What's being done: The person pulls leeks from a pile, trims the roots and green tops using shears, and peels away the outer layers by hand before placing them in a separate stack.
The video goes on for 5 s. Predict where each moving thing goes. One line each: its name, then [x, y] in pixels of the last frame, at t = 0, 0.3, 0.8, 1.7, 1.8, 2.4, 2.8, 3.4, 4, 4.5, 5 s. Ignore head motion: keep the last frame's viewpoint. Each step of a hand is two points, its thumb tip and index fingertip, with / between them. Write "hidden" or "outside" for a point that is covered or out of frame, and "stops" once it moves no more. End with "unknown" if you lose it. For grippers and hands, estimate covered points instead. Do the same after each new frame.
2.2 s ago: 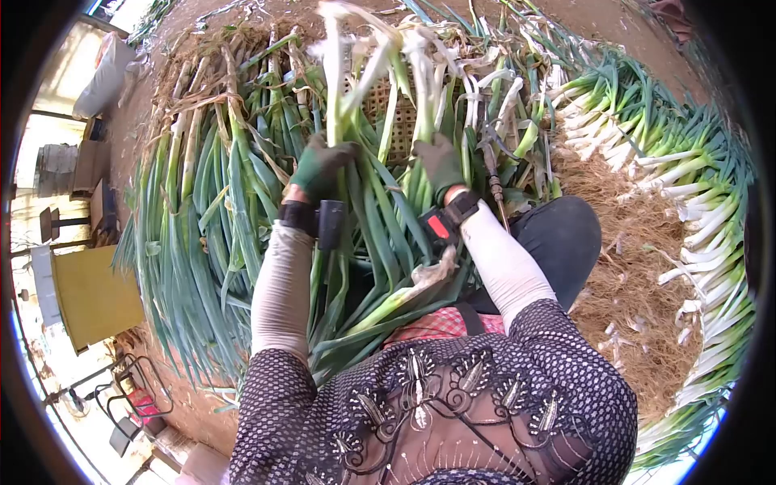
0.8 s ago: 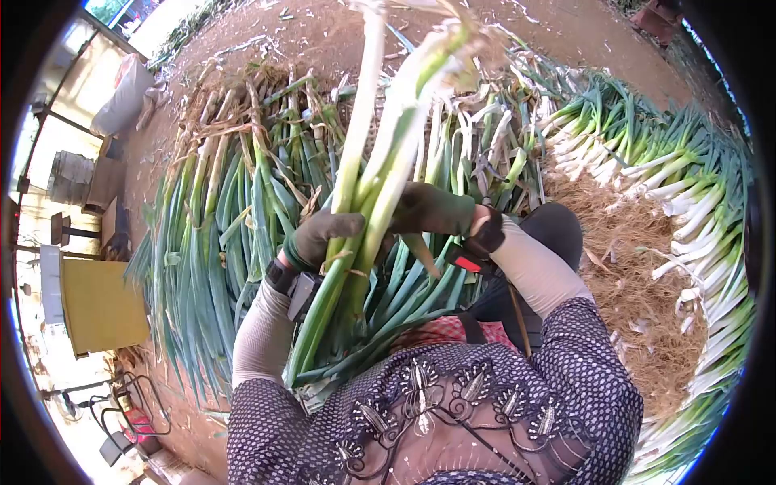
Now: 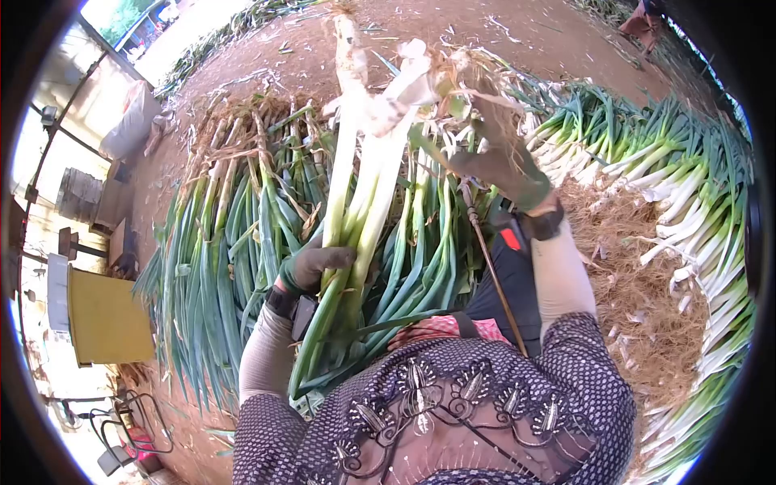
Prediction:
bunch of leeks with long white stalks: [348, 236] [390, 252] [351, 269] [362, 259] [361, 256] [360, 263] [364, 261] [365, 256] [399, 280] [359, 262] [347, 261]
handful of peeled leek skins: hidden hidden [600, 86] [575, 107] [556, 120] [488, 146] [543, 111] [461, 179] [447, 127] [522, 115] [490, 126]
left hand: [350, 261]/[370, 248] [386, 289]/[414, 270] [347, 304]/[357, 293] [366, 291]/[372, 271] [362, 286]/[368, 267] [359, 297]/[373, 282] [365, 287]/[372, 279] [367, 293]/[380, 277] [395, 305]/[386, 284] [365, 293]/[369, 265] [352, 290]/[359, 271]
right hand: [457, 144]/[470, 94] [474, 93]/[440, 90] [607, 79]/[600, 67] [579, 93]/[581, 91] [556, 109]/[553, 101] [462, 119]/[455, 108] [560, 83]/[548, 77] [466, 123]/[464, 102] [458, 153]/[468, 119] [525, 98]/[518, 95] [491, 98]/[484, 102]

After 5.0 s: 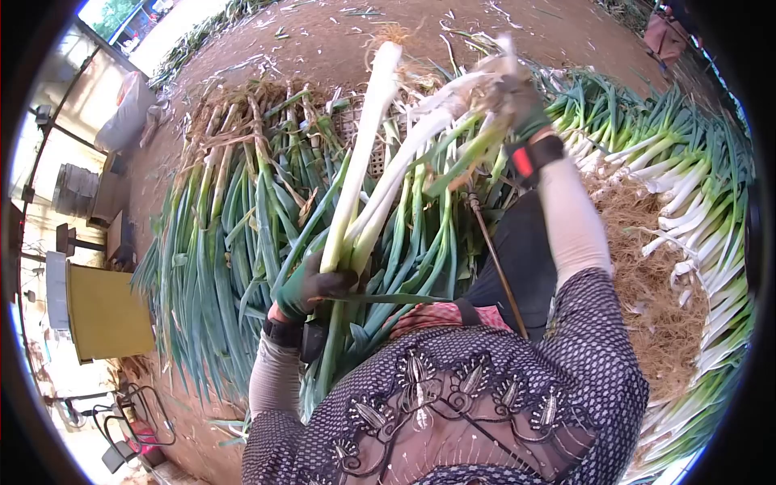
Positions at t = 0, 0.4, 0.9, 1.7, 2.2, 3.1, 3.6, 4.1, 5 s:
bunch of leeks with long white stalks: [346, 249] [338, 228] [339, 226] [430, 224] [592, 177] [733, 290] hidden hidden hidden
bunch of leeks with one thick stalk: hidden hidden hidden hidden hidden hidden [405, 189] [400, 191] [386, 164]
handful of peeled leek skins: [495, 109] [619, 167] [570, 346] hidden hidden hidden hidden hidden hidden
left hand: [351, 278]/[359, 259] [343, 255]/[356, 242] [343, 250]/[354, 242] [417, 261]/[424, 245] [576, 212]/[572, 187] [390, 215]/[387, 217] [399, 204]/[384, 196] [386, 203]/[369, 197] [388, 169]/[379, 167]
right hand: [496, 81]/[488, 85] [628, 169]/[623, 167] [565, 273]/[567, 262] [443, 215]/[430, 205] [619, 166]/[618, 148] [723, 285]/[736, 294] [621, 157]/[619, 141] [418, 200]/[440, 200] [419, 172]/[429, 177]

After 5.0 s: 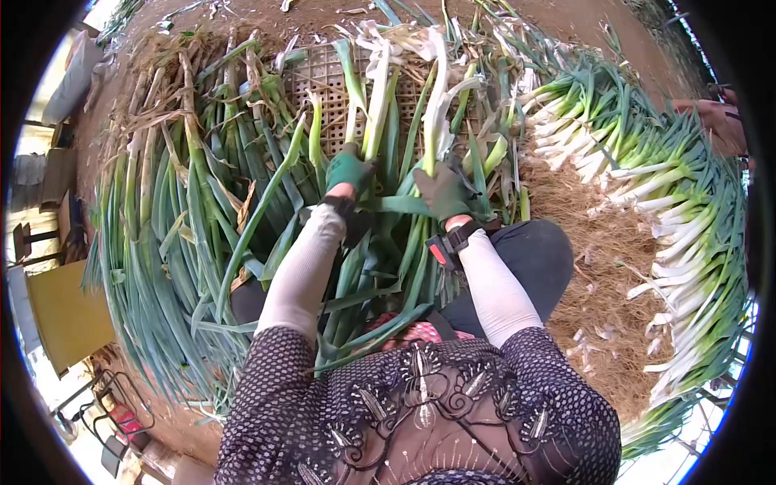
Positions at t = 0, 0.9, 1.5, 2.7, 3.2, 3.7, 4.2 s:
bunch of leeks with one thick stalk: [367, 152] [307, 159] [266, 176] [254, 178] [244, 188] [272, 203] [272, 209]
handful of leek skins with a long green leaf: hidden hidden hidden hidden [224, 36] outside outside
left hand: [370, 161]/[357, 153] [325, 158]/[330, 157] [276, 172]/[289, 182] [259, 178]/[272, 177] [249, 203]/[272, 208] [281, 222]/[293, 207] [284, 228]/[291, 207]
right hand: [413, 175]/[424, 178] [369, 194]/[375, 173] [378, 118]/[392, 114] [291, 13]/outside [199, 21]/[206, 11] outside outside

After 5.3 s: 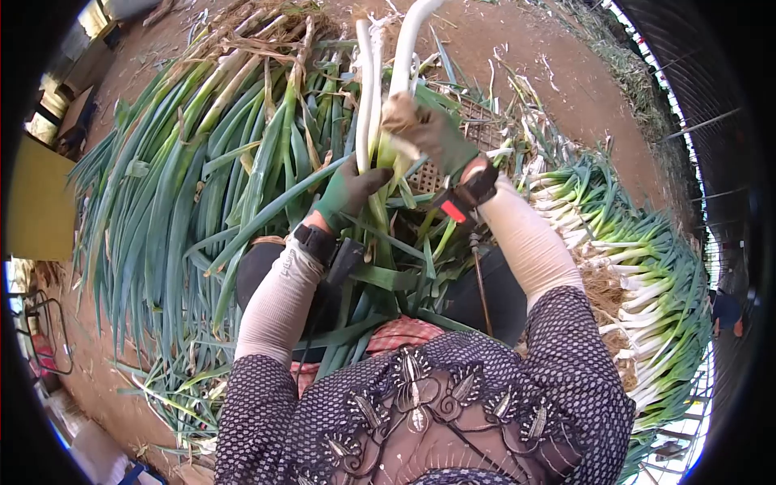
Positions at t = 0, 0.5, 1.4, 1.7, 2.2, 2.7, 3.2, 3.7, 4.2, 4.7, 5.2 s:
bunch of leeks with one thick stalk: [376, 164] [374, 161] [390, 175] [400, 183] [401, 161] [320, 141] [332, 141] [318, 139] [352, 152] [489, 204] [589, 228]
handful of leek skins with a long green leaf: [404, 121] [553, 68] [513, 66] [441, 84] [549, 26] [516, 152] outside hidden hidden hidden hidden
left hand: [388, 171]/[386, 157] [391, 177]/[394, 163] [404, 197]/[406, 172] [415, 204]/[417, 183] [410, 185]/[414, 160] [337, 141]/[332, 136] [347, 143]/[342, 138] [333, 140]/[329, 139] [370, 157]/[367, 147] [496, 236]/[495, 201] [575, 237]/[577, 215]
right hand: [390, 122]/[388, 116] [563, 47]/[555, 41] [513, 58]/[508, 60] [434, 40]/[427, 33] [556, 19]/[550, 20] [529, 142]/[519, 149] outside [431, 118]/[442, 109] [414, 214]/[414, 201] [585, 157]/[566, 124] [631, 227]/[603, 213]

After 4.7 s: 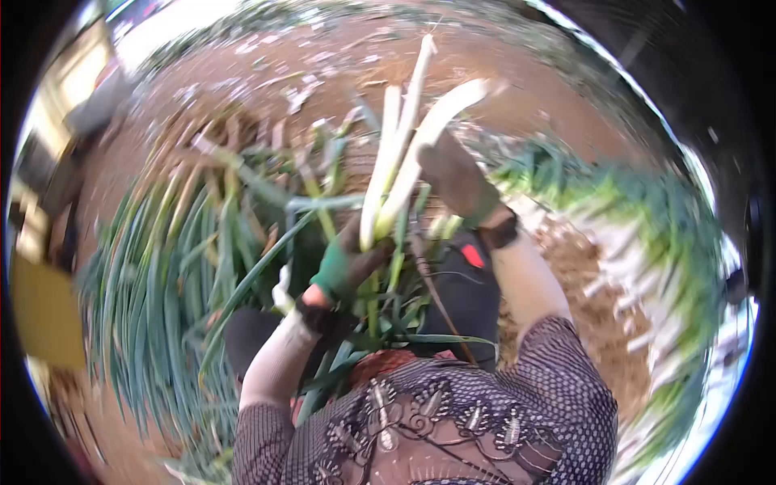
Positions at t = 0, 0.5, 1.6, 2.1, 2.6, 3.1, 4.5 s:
bunch of leeks with one thick stalk: [377, 224] [476, 205] [698, 311] hidden hidden hidden hidden
metal trimming tool with a cord: [417, 242] [417, 242] [417, 242] [417, 242] [433, 250] [401, 259] [407, 230]
short leek piece with a green leaf: hidden hidden [532, 245] [488, 243] [246, 320] [242, 388] hidden
armful of unpeeled leeks: [273, 230] [273, 230] [273, 230] [273, 230] [273, 230] [273, 230] [252, 244]
left hand: [390, 247]/[385, 220] [473, 218]/[471, 199] [488, 232]/[491, 218] [471, 289]/[465, 275] [245, 315]/[250, 302] [240, 384]/[222, 379] [248, 296]/[246, 285]
right hand: [414, 150]/[398, 133] [502, 182]/[482, 185] [693, 305]/[698, 306] [674, 303]/[682, 302] [463, 290]/[454, 269] [402, 285]/[403, 270] [284, 245]/[275, 253]

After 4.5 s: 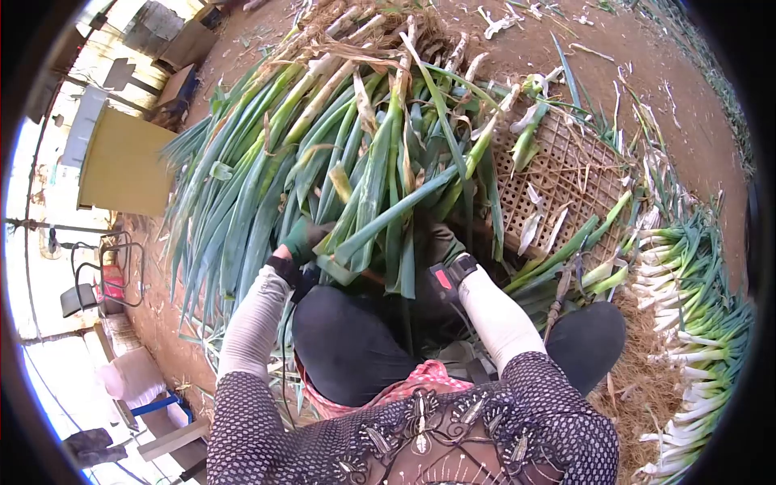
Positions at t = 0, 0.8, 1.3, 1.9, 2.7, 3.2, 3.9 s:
metal trimming tool with a cord: [564, 285] hidden hidden [532, 316] [558, 307] [524, 371] [528, 261]
armful of unpeeled leeks: [376, 182] [377, 277] [385, 276] [411, 257] stops
thin leek: [441, 115] [441, 115] [441, 115] [485, 250] [501, 266] [571, 245] [571, 245]
single leek with a pale green stalk: hidden hidden hidden hidden [519, 248] [509, 293] [514, 322]
left hand: [340, 246]/[345, 230] [316, 404]/[356, 391] [261, 337]/[247, 317] [482, 334]/[475, 300] [513, 313]/[506, 287] [505, 323]/[492, 304] [511, 342]/[506, 331]
right hand: [416, 207]/[399, 211] [474, 295]/[462, 297] [531, 334]/[561, 308] [523, 352]/[534, 343] [540, 323]/[541, 316] [510, 404]/[519, 383] [511, 287]/[510, 288]

